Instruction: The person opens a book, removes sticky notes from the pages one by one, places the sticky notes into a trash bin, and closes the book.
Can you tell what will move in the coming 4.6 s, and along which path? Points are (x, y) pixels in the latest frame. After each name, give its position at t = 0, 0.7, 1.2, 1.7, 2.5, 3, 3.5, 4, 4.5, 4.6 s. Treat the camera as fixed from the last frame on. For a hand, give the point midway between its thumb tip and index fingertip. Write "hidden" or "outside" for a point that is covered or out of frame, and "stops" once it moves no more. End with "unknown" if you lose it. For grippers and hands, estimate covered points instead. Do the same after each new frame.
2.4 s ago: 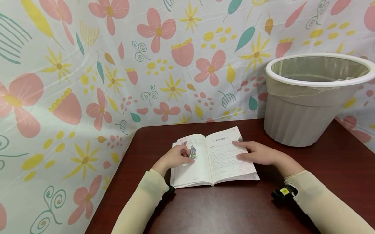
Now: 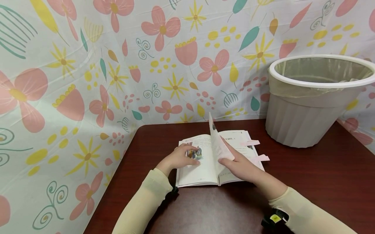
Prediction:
left hand: (205, 156) (202, 154) (195, 151) (188, 150) (193, 154) (204, 157) (214, 164) (222, 159) (233, 149) (238, 147)
right hand: (225, 147) (214, 164) (212, 168) (212, 172) (214, 173) (225, 165) (236, 156) (242, 152) (248, 150) (248, 150)

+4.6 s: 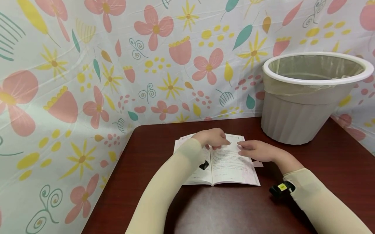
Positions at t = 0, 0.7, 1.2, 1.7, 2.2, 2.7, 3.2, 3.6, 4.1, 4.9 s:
left hand: (233, 145) (241, 146) stops
right hand: (244, 148) (247, 144) (251, 142) (256, 146) (259, 148) (255, 144) (250, 145) (249, 149) (248, 152) (248, 155)

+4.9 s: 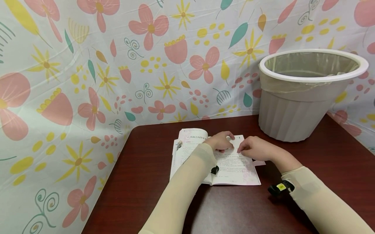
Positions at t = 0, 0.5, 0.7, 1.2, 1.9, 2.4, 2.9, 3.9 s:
pink sticky note strip: (239, 153) (240, 153) (240, 153) (241, 156) (243, 155) (244, 154) (246, 152) (287, 82)
right hand: (246, 153) (247, 154) (248, 154) (248, 156) (249, 152) (249, 149) (251, 144) (290, 71)

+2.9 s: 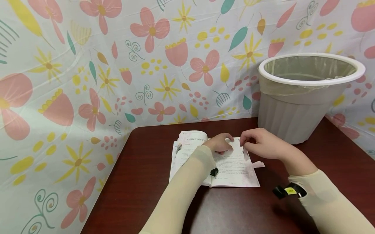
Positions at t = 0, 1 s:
pink sticky note strip: (246, 154) (285, 85)
right hand: (250, 146) (288, 74)

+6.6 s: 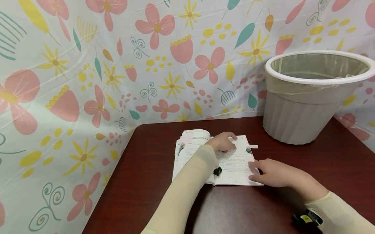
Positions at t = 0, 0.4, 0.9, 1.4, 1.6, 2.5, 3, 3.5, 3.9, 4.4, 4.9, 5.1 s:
left hand: (243, 144) (243, 144) (243, 144) (243, 144) (243, 143) (242, 143) (243, 143) (244, 142) (244, 142) (235, 135) (216, 142) (209, 145)
right hand: (255, 174) (252, 174) (253, 168) (255, 166) (257, 163) (252, 157) (248, 172) (247, 176) stops

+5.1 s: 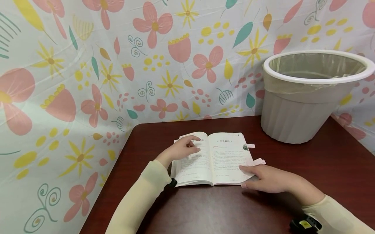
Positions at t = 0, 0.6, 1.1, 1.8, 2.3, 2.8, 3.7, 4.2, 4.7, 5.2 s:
left hand: (207, 145) (203, 156) (205, 157) unknown
right hand: (246, 176) (247, 176) (249, 172) (250, 156) (248, 148) (239, 144) (227, 145) (218, 161) (214, 163) (212, 167)

